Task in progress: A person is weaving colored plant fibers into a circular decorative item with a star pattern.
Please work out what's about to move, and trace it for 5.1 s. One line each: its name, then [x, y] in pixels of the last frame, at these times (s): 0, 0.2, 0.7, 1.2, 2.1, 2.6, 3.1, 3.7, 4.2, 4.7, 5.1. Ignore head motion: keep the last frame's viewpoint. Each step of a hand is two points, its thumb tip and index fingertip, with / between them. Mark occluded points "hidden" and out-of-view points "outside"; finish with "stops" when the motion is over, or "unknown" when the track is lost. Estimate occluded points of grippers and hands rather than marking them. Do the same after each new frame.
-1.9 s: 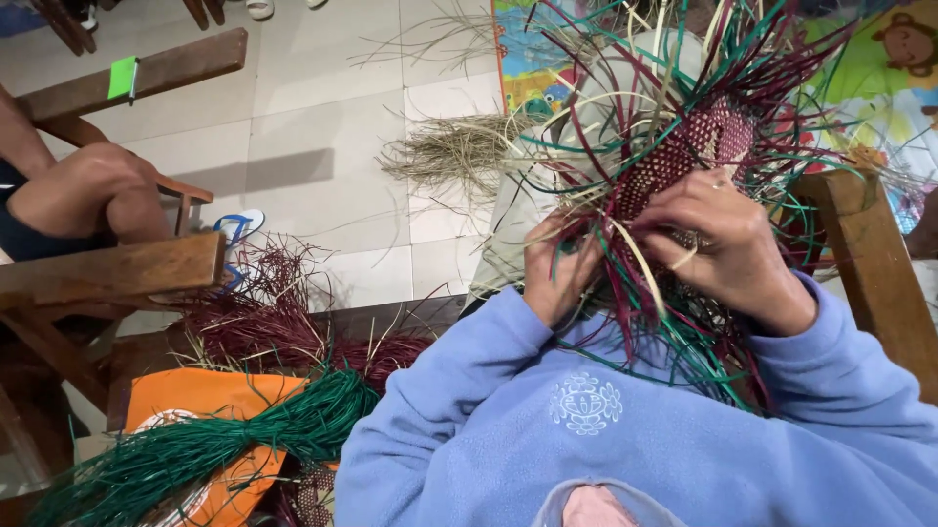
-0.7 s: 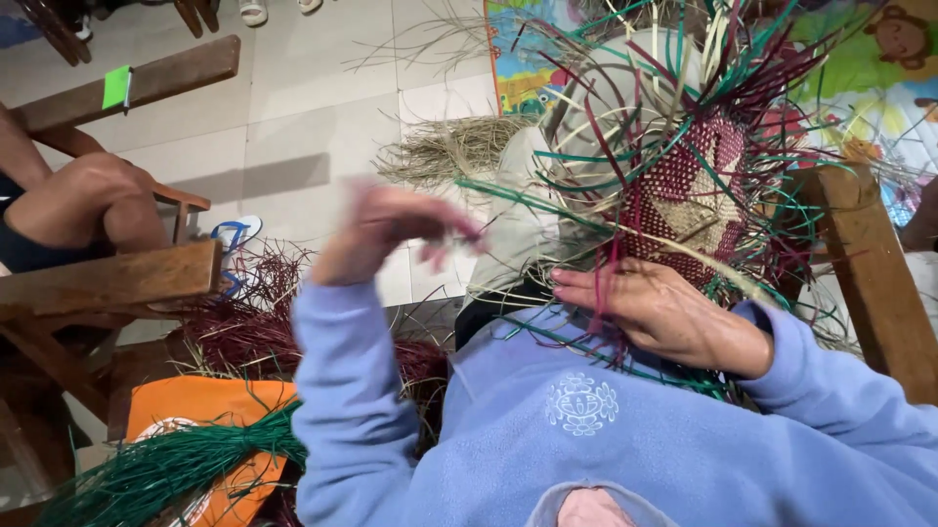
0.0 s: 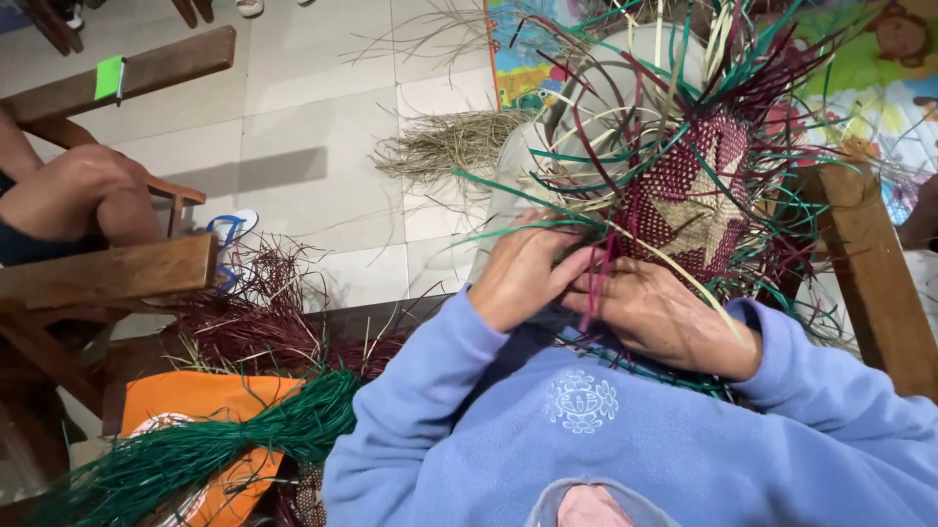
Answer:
star-patterned woven fiber piece: [682, 198] [685, 200] [681, 182] [683, 181] [678, 176] [678, 179] [678, 175] [678, 171] [680, 172] [678, 178] [676, 182]
left hand: [594, 251]/[586, 251] [605, 240]/[606, 234] [588, 239]/[593, 245] [610, 242]/[611, 236] [601, 250]/[601, 241] [606, 237]/[604, 236] [605, 238]/[604, 232] [606, 238]/[605, 233] [610, 240]/[613, 237] [603, 233]/[610, 236] [613, 237]/[617, 225]
right hand: [603, 328]/[554, 296] [611, 329]/[560, 306] [645, 252]/[643, 228] [639, 260]/[631, 233] [617, 255]/[614, 245] [650, 245]/[628, 243] [635, 240]/[611, 238] [632, 227]/[609, 209] [639, 224]/[618, 210] [638, 262]/[636, 239] [634, 258]/[635, 227]

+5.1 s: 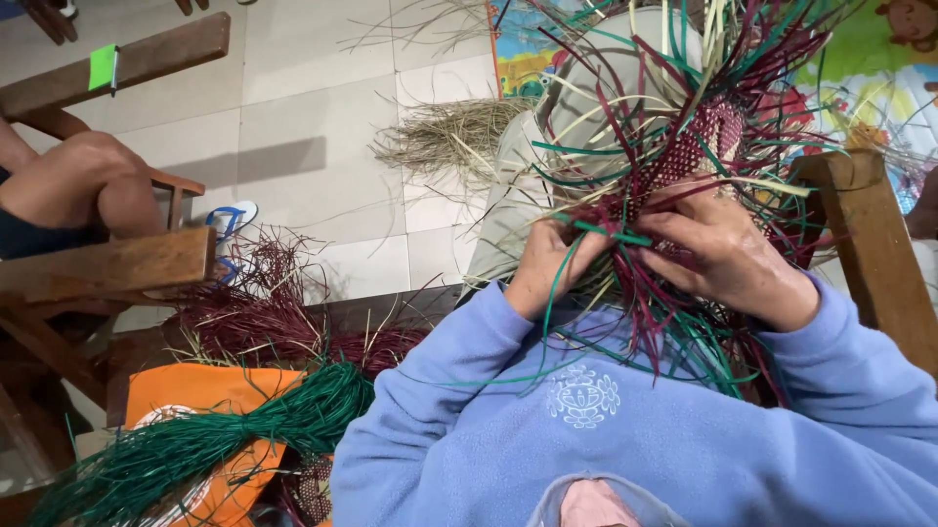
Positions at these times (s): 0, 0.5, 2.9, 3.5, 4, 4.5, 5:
star-patterned woven fiber piece: [683, 173] [688, 177] [678, 172] [698, 177] [701, 181] [705, 169] [702, 161]
left hand: [618, 230]/[622, 217] [597, 240]/[628, 218] [565, 233]/[605, 225] [607, 220]/[619, 217] [615, 244]/[606, 261] [617, 235]/[616, 232] [606, 242]/[613, 225]
right hand: [640, 251]/[641, 220] [632, 252]/[668, 233] [620, 258]/[640, 242] [642, 291]/[648, 274] [675, 285]/[634, 263] [645, 228]/[642, 224] [631, 229]/[642, 212]

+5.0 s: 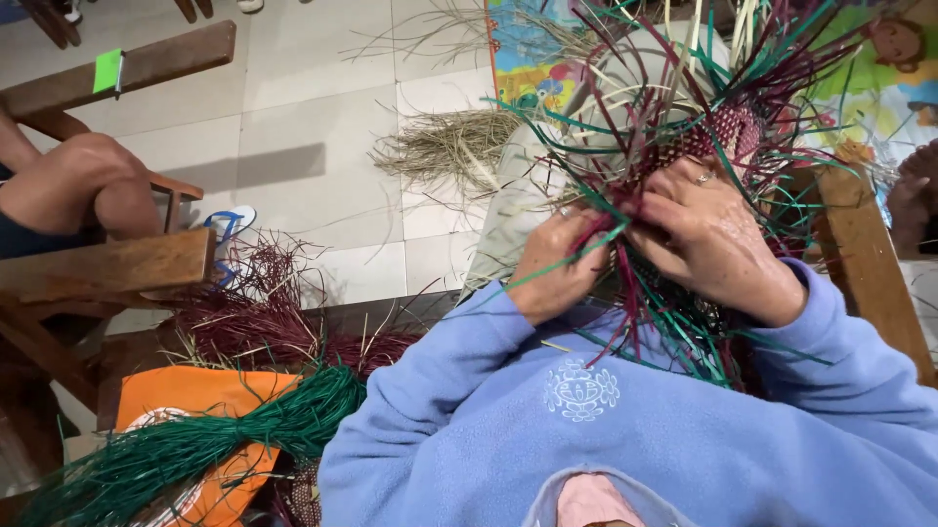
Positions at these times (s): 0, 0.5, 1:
left hand: [600, 243]/[608, 226] [616, 231]/[616, 229] [613, 229]/[614, 230]
right hand: [624, 228]/[635, 212] [644, 231]/[624, 225] [628, 234]/[644, 218]

